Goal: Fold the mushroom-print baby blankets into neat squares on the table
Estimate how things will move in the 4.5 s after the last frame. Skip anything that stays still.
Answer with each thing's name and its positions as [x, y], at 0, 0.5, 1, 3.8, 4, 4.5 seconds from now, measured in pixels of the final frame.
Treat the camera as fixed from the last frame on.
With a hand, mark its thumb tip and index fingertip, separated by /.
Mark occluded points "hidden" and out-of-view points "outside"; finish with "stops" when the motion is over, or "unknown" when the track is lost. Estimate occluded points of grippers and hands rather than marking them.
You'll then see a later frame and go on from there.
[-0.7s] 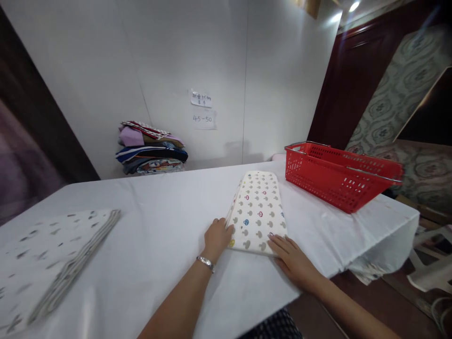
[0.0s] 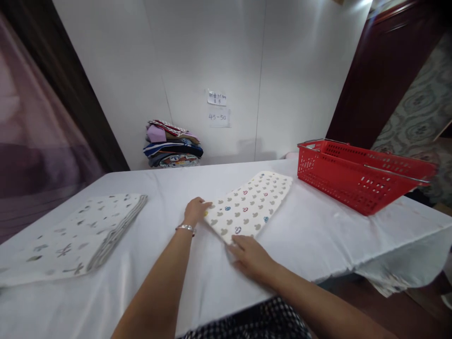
cream mushroom-print baby blanket: [251, 202] [246, 209] [247, 205] [229, 202] [231, 205] [232, 209]
left hand: [211, 205]/[206, 207] [204, 210]/[200, 214] [213, 217]/[209, 223] [179, 222]/[158, 219] [178, 225]/[156, 220] [177, 227]/[166, 219]
right hand: [234, 260]/[227, 248] [273, 199]/[285, 195] [265, 182]/[271, 172] [280, 203]/[277, 199] [284, 207]/[281, 203] [294, 207]/[286, 200]

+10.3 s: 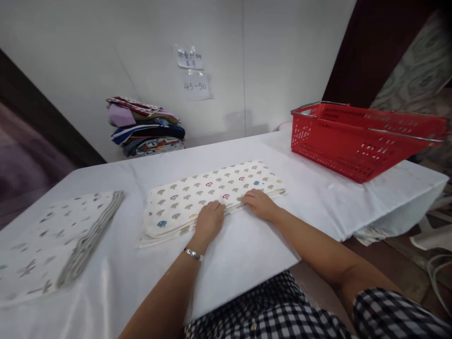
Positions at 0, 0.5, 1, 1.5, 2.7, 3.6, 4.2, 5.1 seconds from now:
cream mushroom-print baby blanket: [216, 193] [214, 193] [214, 193] [215, 193] [227, 195] [222, 196] stops
left hand: [222, 212]/[226, 209] [221, 212]/[226, 208] [221, 212]/[226, 209] [221, 212]/[226, 209] [192, 225]/[196, 222] [162, 237]/[168, 231] [165, 237]/[171, 231] [165, 234]/[170, 231]
right hand: [246, 202]/[240, 202] [276, 191]/[270, 188] [284, 192]/[279, 191] [281, 194]/[274, 192] [231, 215]/[225, 206] [207, 218]/[202, 218] [190, 225]/[187, 226] [190, 225]/[187, 227]

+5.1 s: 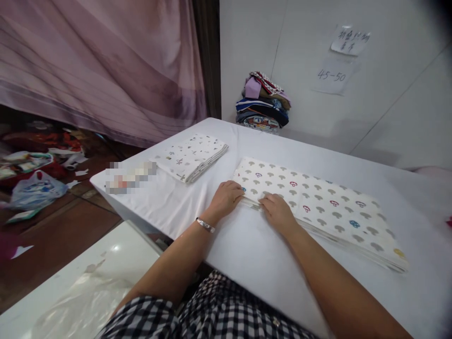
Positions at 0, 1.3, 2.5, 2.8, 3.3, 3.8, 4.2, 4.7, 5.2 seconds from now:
cream mushroom-print baby blanket: [307, 202] [308, 204] [309, 203] [309, 204] [309, 203] [306, 203] [306, 204] [305, 202] [295, 194]
right hand: [262, 204]/[257, 203] [262, 205]/[257, 201] [260, 204]/[257, 201] [261, 204]/[258, 198] [266, 200]/[260, 193] [266, 205]/[258, 197] [267, 207]/[258, 201] [264, 207]/[258, 201] [320, 227]/[314, 221]

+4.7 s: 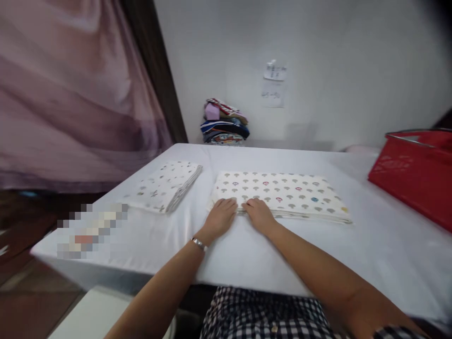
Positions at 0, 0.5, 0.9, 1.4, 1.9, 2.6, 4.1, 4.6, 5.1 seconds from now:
cream mushroom-print baby blanket: [278, 195] [269, 191] [268, 189] [269, 190] [271, 190] [274, 192] [277, 189] [279, 189] [282, 192]
left hand: [231, 212]/[238, 206] [233, 211]/[237, 205] [233, 211]/[237, 204] [232, 211]/[237, 204] [234, 211]/[238, 205] [274, 208]/[274, 207] [277, 208]/[273, 211] [277, 211]/[273, 213] [249, 198]/[247, 205]
right hand: [248, 210]/[241, 207] [295, 211]/[289, 208] [363, 217]/[354, 215] [344, 210]/[349, 217] [348, 214]/[349, 219] [299, 210]/[294, 208] [299, 208]/[293, 210] [295, 216]/[282, 208] [293, 221]/[282, 211]

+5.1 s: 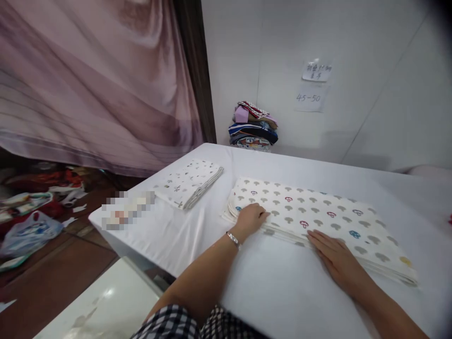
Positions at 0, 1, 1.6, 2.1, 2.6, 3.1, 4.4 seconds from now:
cream mushroom-print baby blanket: [308, 217] [302, 206] stops
left hand: [267, 213]/[262, 220] [240, 199]/[238, 195] [240, 198]/[239, 195] [240, 202]/[239, 196] [241, 204]/[240, 197] [240, 205]/[240, 197] [243, 199]/[238, 194]
right hand: [318, 254]/[305, 236] [304, 204]/[305, 191] [346, 212]/[352, 205] [299, 194]/[303, 186] [263, 190]/[267, 181] [240, 187]/[245, 179] [379, 218]/[382, 213]

